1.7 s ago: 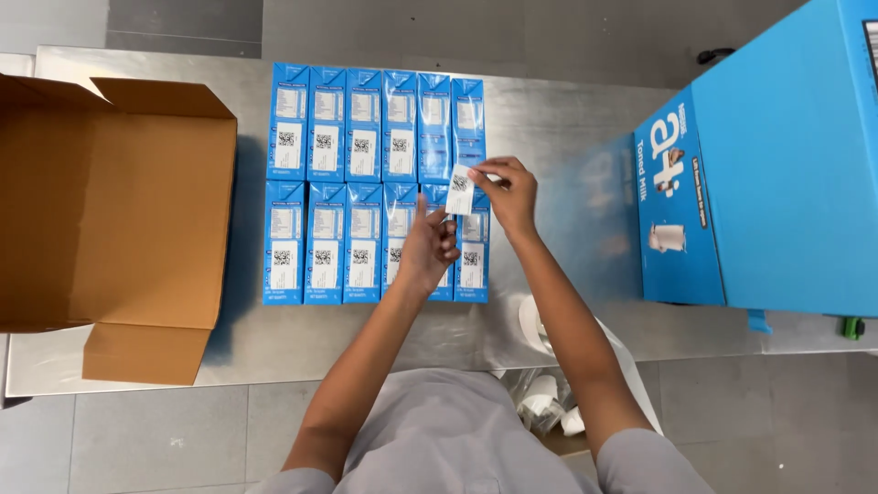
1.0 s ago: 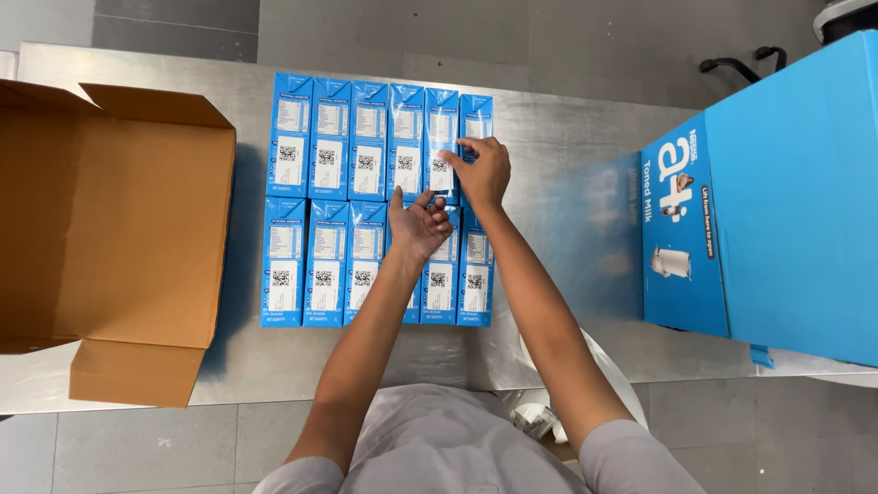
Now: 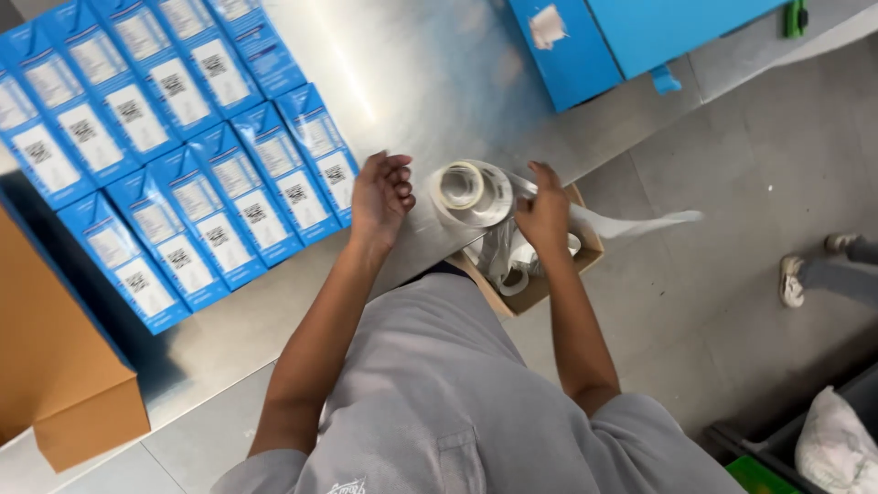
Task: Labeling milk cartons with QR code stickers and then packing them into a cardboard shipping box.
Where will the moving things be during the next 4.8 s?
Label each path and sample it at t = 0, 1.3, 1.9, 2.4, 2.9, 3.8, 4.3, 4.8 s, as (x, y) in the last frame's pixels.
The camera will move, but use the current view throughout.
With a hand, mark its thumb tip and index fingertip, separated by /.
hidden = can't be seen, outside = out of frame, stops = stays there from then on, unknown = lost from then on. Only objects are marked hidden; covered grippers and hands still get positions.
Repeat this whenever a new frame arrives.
white QR code sticker: hidden hidden hidden (485, 175) (572, 180) (277, 82) (237, 41) (242, 41)
white roll of stickers: (469, 193) (465, 202) (458, 202) (457, 202) (458, 208) (412, 192) stops
left hand: (378, 155)/(400, 162) (490, 155)/(494, 151) (488, 155)/(489, 152) (485, 165)/(487, 164) (484, 153)/(483, 143) (272, 102)/(290, 103) (225, 81)/(250, 72) (232, 83)/(254, 75)
right hand: (525, 195)/(534, 162) (499, 158)/(502, 149) (513, 159)/(514, 157) (495, 169)/(495, 162) (574, 194)/(572, 191) (284, 50)/(290, 46) (235, 18)/(237, 10) (242, 47)/(265, 1)

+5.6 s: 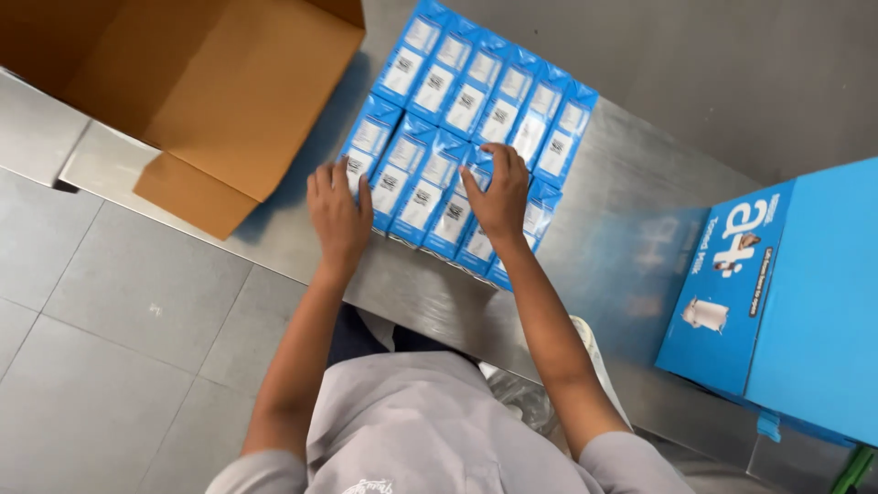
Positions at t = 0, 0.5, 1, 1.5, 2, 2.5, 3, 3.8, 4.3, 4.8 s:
blue milk carton: (365, 148) (404, 170) (360, 196) (235, 42) outside outside outside stops
blue milk carton: (410, 54) (410, 54) (410, 54) (410, 54) (410, 54) (410, 54) (473, 99) outside outside outside
left hand: (362, 179)/(348, 165) (385, 185)/(374, 178) (332, 243)/(316, 213) (118, 133)/(20, 114) (184, 154)/(105, 116) (188, 159)/(105, 109) (163, 132)/(75, 90) (176, 123)/(106, 91) (186, 131)/(120, 98) (188, 139)/(95, 88)
right hand: (463, 167)/(484, 150) (387, 151)/(433, 148) (362, 179)/(404, 173) (216, 45)/outside outside outside (471, 76)/(518, 44) (339, 35)/outside (220, 4)/outside (244, 14)/outside

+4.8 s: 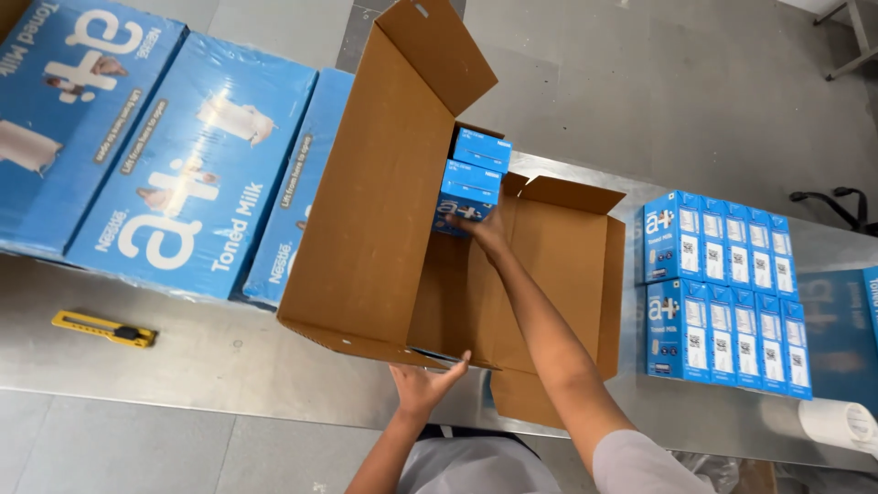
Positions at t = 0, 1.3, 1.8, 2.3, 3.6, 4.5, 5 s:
blue milk carton: (679, 329) (713, 330) (715, 337) (511, 264) (475, 236) stops
blue milk carton: (720, 333) (720, 333) (720, 333) (720, 333) (720, 333) (716, 322) (488, 302)
left hand: (465, 353)/(389, 340) (440, 364)/(370, 371) (441, 357)/(364, 365) (455, 347)/(375, 343) (390, 388)/(309, 416) (440, 357)/(362, 357) (452, 351)/(364, 353)
right hand: (451, 213)/(490, 184) (671, 306)/(735, 311) (682, 324)/(729, 304) (497, 284)/(530, 250) (632, 281)/(657, 274) (698, 324)/(737, 318) (470, 320)/(497, 292)

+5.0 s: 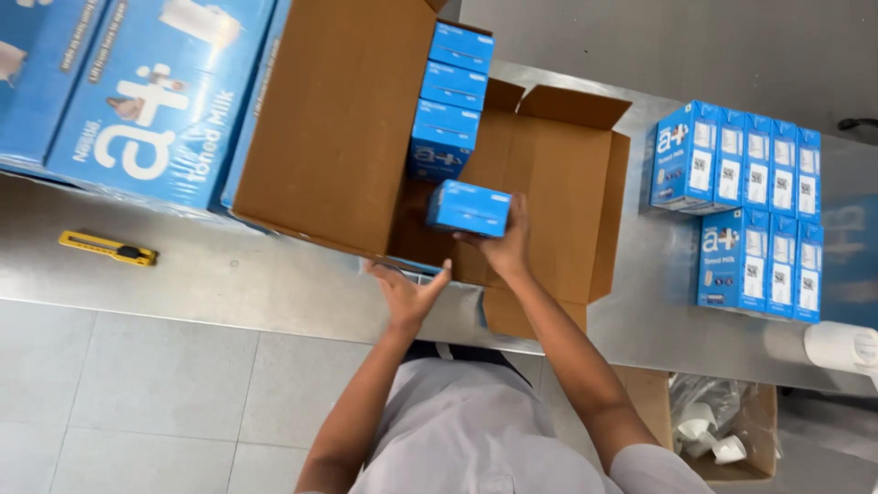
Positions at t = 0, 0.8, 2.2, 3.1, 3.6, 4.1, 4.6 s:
blue milk carton: (469, 210) (456, 185) stops
blue milk carton: (734, 259) (734, 259) (605, 225) (426, 224) stops
blue milk carton: (781, 266) (781, 266) (781, 266) (781, 266) (781, 266) (751, 238) (772, 242)
left hand: (445, 265)/(358, 259) (419, 278)/(375, 263) (450, 265)/(396, 238) (447, 265)/(400, 239) (378, 298)/(308, 303) (372, 296)/(300, 315) (429, 277)/(373, 261)
right hand: (457, 231)/(486, 205) (479, 205)/(534, 159) (580, 258)/(603, 231) (444, 235)/(476, 202) (570, 225)/(607, 198) (701, 239)/(760, 238) (746, 255)/(773, 261)

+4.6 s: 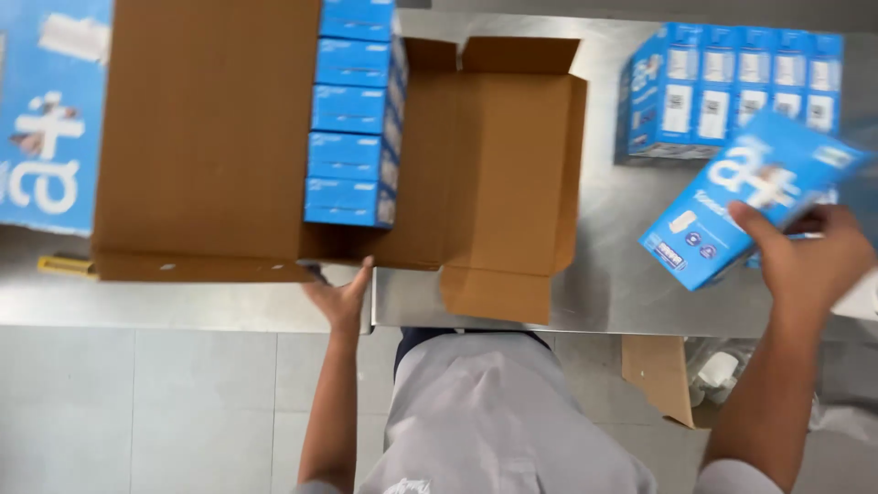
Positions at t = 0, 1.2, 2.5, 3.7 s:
blue milk carton: (752, 199) (362, 235) (341, 220) (292, 251)
left hand: (368, 256)/(309, 243) (360, 271)/(307, 244) (349, 254)/(339, 239) (319, 259)/(302, 246)
right hand: (734, 213)/(774, 219) (396, 268)/(416, 220) (386, 213)/(373, 220) (737, 197)/(811, 187)

